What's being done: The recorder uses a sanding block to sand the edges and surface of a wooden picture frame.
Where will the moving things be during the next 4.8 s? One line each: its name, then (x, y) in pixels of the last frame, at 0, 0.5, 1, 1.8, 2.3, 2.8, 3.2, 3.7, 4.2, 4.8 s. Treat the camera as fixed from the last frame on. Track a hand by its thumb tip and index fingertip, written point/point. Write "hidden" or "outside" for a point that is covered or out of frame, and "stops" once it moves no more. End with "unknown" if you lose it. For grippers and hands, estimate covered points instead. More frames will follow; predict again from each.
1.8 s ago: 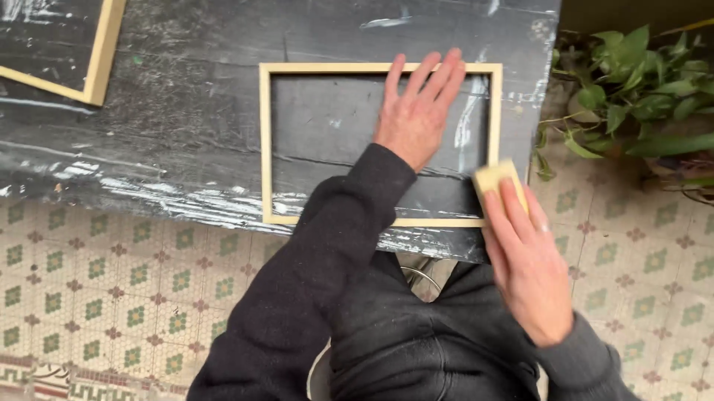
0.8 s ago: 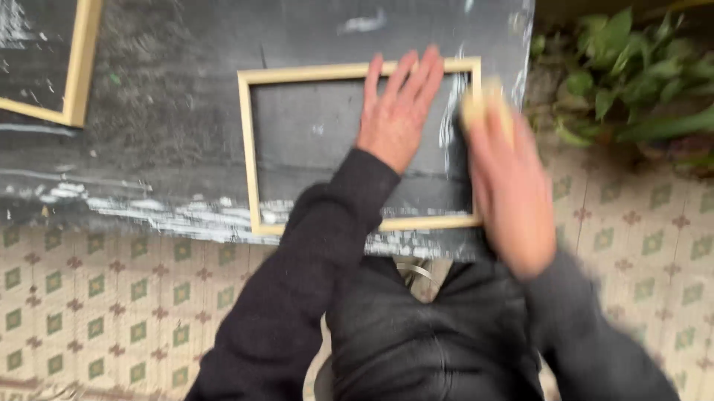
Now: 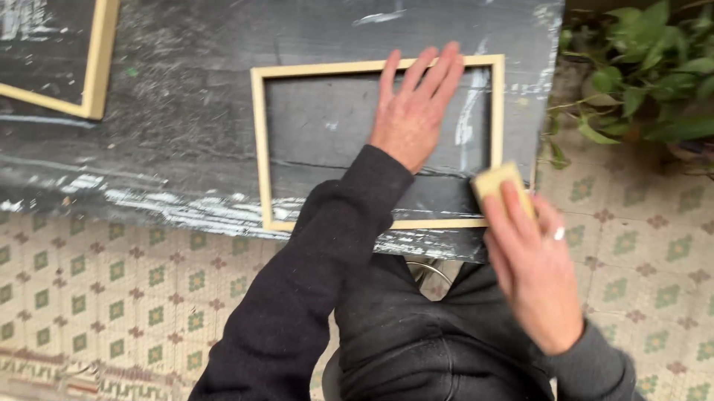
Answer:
light wooden picture frame: (379, 145) (369, 151) (367, 195) (363, 165) (384, 170) (480, 80) (524, 93) (526, 135) (537, 165) (524, 159)
yellow sanding block: (508, 207) (501, 142) (561, 206) (645, 294) (634, 330) (514, 215) (480, 186) (437, 201) (468, 185) (423, 205)
left hand: (419, 107)/(453, 57) (417, 113)/(448, 62) (262, 287)/(262, 294) (327, 254)/(341, 252) (356, 250)/(355, 249) (394, 243)/(367, 212) (401, 249)/(380, 222) (401, 250)/(381, 223) (403, 244)/(389, 222) (403, 247)/(389, 220)
right hand: (489, 219)/(489, 175) (492, 184)/(488, 138) unknown

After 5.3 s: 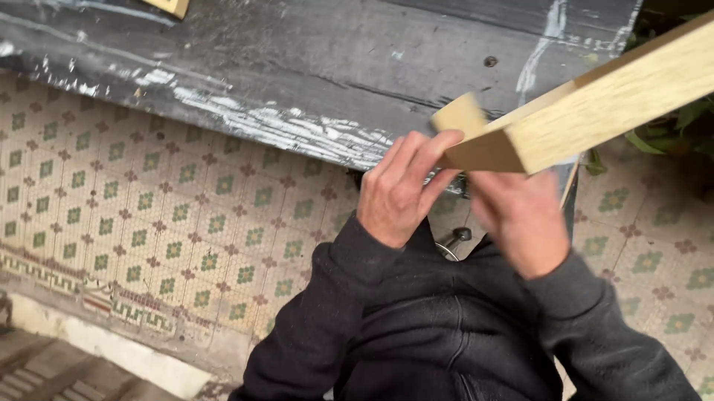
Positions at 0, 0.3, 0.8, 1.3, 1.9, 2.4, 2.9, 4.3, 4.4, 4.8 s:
light wooden picture frame: (575, 115) (574, 114) (575, 109) (581, 112) (602, 112) (595, 100) (567, 89) (559, 111) (579, 107) (556, 107)
yellow sanding block: (477, 143) (471, 153) (480, 141) (536, 138) (566, 139) (519, 169) (544, 124) (546, 151) (589, 152) (556, 134)
left hand: (451, 169)/(452, 130) (450, 170)/(451, 132) (448, 168)/(449, 130) (444, 173)/(444, 142) (444, 178)/(446, 149) (441, 179)/(450, 156) (442, 177)/(445, 159) (441, 180)/(448, 160) (437, 178)/(444, 157) (431, 181)/(438, 162)
right hand: (481, 197)/(472, 163) (479, 206)/(465, 167) (475, 195)/(466, 165) (517, 193)/(509, 160) (544, 193)/(533, 157) (522, 202)/(512, 159) (540, 171)/(534, 132) (546, 173)/(535, 141) (559, 176)/(551, 141) (545, 168)/(546, 133)

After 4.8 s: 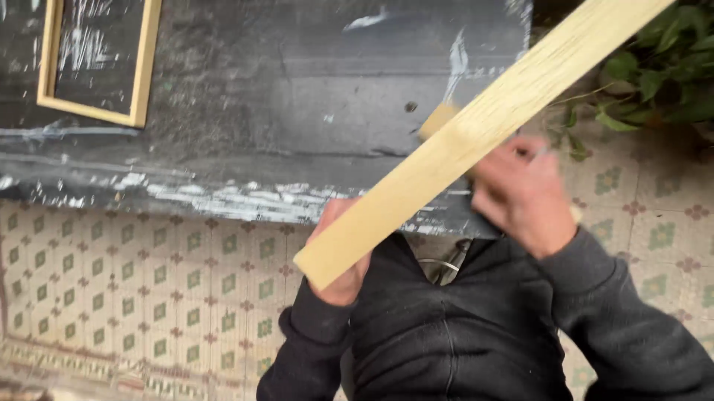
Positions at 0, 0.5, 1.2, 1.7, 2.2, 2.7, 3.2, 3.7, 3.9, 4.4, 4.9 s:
light wooden picture frame: (463, 143) (485, 147) (343, 75) (339, 69) (350, 72) (354, 68) (344, 70) (343, 77) (364, 85) (362, 87) (373, 91)
yellow sanding block: (485, 158) (499, 153) (491, 174) (489, 172) (501, 154) (512, 149) (510, 169) (440, 195) (470, 144) (487, 180) (432, 200)
left hand: (367, 230)/(370, 210) (378, 227)/(377, 208) (347, 186)/(336, 174) (344, 184)/(334, 172) (347, 187)/(336, 175) (347, 184)/(335, 171) (347, 183)/(333, 168) (350, 176)/(337, 162) (351, 174)/(338, 160) (354, 173)/(338, 157) (357, 167)/(340, 150)
right hand: (485, 191)/(474, 160) (496, 185)/(487, 158) (492, 201)/(480, 167) (497, 202)/(481, 169) (503, 190)/(491, 159) (512, 187)/(498, 154) (501, 198)/(485, 171) (464, 226)/(438, 193) (480, 197)/(460, 163) (485, 214)/(466, 186) (457, 236)/(432, 199)

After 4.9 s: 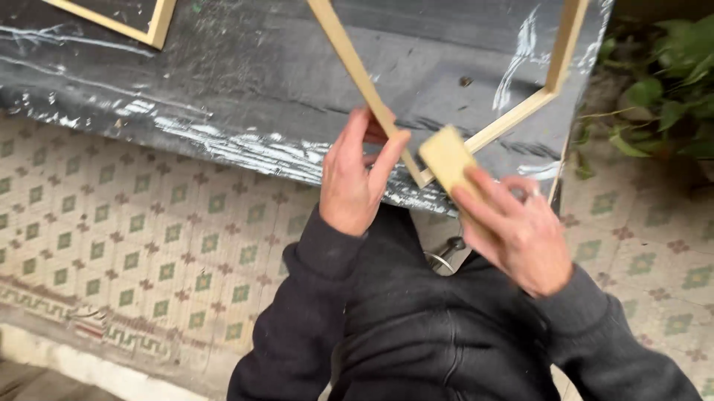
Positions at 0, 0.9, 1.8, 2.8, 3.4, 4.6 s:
light wooden picture frame: (446, 50) (439, 64) (456, 70) (446, 49) (445, 49) (440, 54)
yellow sanding block: (469, 184) (462, 189) (476, 172) (472, 185) (456, 163) (465, 181)
right hand: (487, 224)/(473, 182) (466, 224)/(455, 186) (471, 219)/(461, 179) (469, 224)/(461, 183) (457, 213)/(451, 174) (457, 219)/(450, 181)

